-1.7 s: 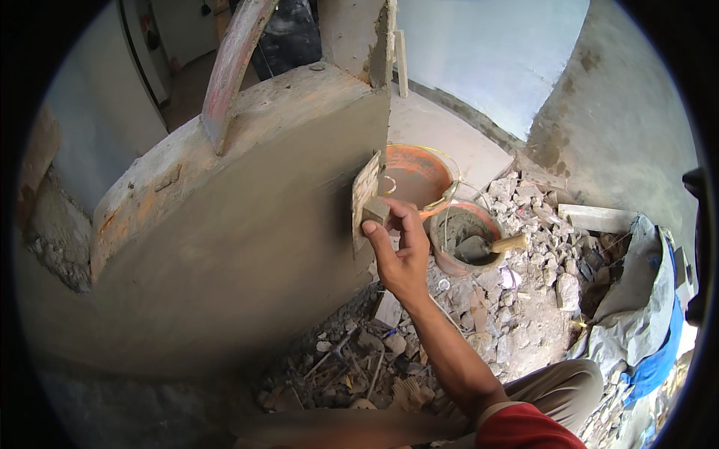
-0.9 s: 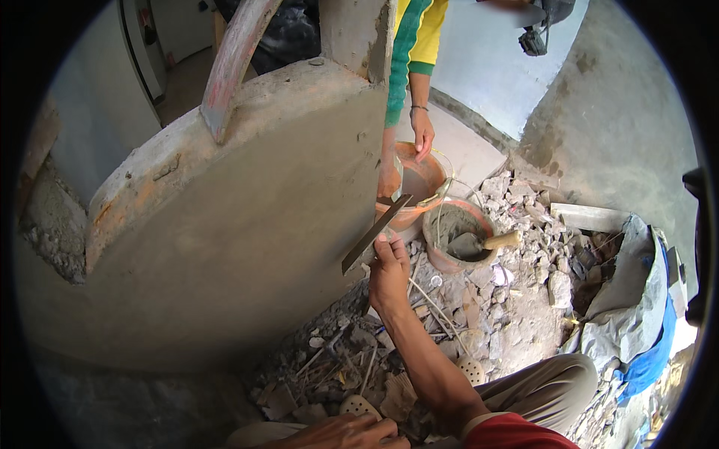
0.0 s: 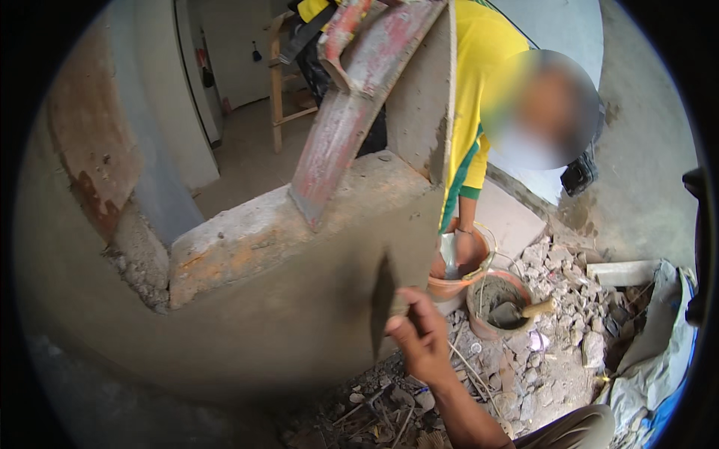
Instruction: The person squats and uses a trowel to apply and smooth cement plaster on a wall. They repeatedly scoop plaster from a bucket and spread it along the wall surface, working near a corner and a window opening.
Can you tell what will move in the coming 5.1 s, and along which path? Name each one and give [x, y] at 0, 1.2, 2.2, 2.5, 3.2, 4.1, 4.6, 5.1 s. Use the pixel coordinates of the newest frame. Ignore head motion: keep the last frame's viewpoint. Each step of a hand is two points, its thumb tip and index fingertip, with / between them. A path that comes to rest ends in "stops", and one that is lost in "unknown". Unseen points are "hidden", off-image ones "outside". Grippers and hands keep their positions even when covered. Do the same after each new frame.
small wooden plastering float: [388, 303] [427, 274] [337, 271] [426, 318] [405, 288] [350, 293] [432, 275] [306, 366]
right hand: [384, 315]/[383, 289] [428, 280]/[429, 264] [349, 297]/[349, 275] [431, 322]/[422, 304] [404, 307]/[411, 291] [354, 323]/[363, 299] [435, 287]/[432, 270] [328, 372]/[323, 354]

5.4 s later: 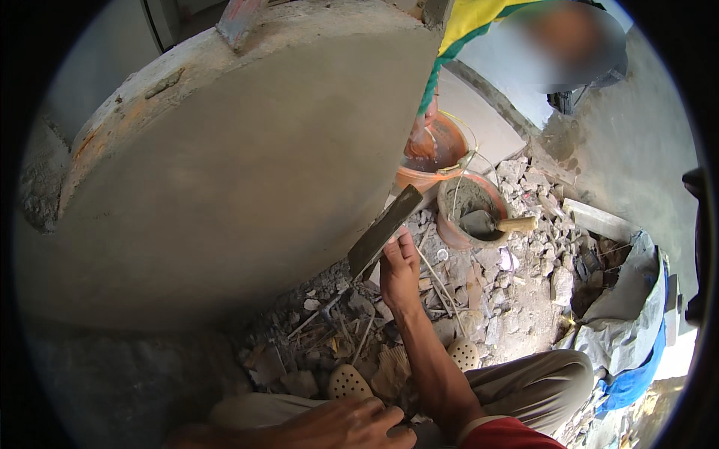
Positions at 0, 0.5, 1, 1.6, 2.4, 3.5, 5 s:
small wooden plastering float: [384, 231] [364, 253] [365, 236] [353, 257] [346, 261] [332, 268] [374, 227]
right hand: [389, 235]/[384, 219] [367, 259]/[366, 246] [361, 248]/[367, 237] [350, 265]/[354, 254] [344, 270]/[347, 257] [332, 277]/[333, 265] [374, 232]/[378, 222]

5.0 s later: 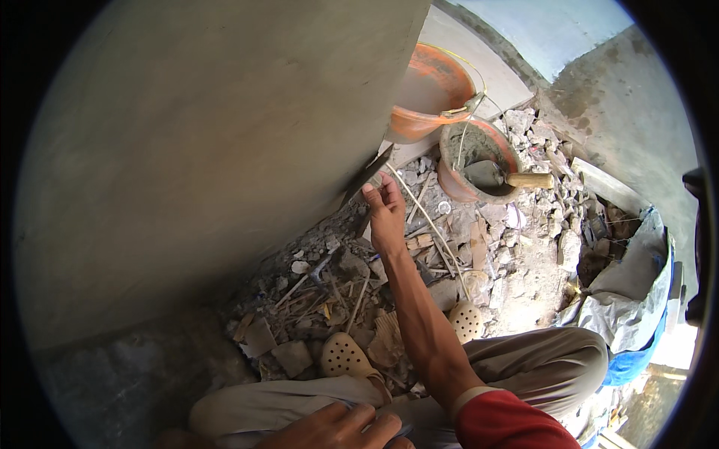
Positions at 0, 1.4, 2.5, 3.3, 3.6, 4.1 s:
small wooden plastering float: [366, 177] [305, 218] [440, 157] [557, 114] [557, 110] [508, 97]
left hand: outside outside [400, 386]/[394, 353] [462, 299]/[446, 280] [470, 262]/[466, 235] [478, 168]/[455, 114]
right hand: [366, 183]/[370, 172] [315, 225]/[318, 207] [448, 170]/[446, 145] [562, 140]/[551, 113] [567, 142]/[554, 111] [517, 123]/[504, 99]

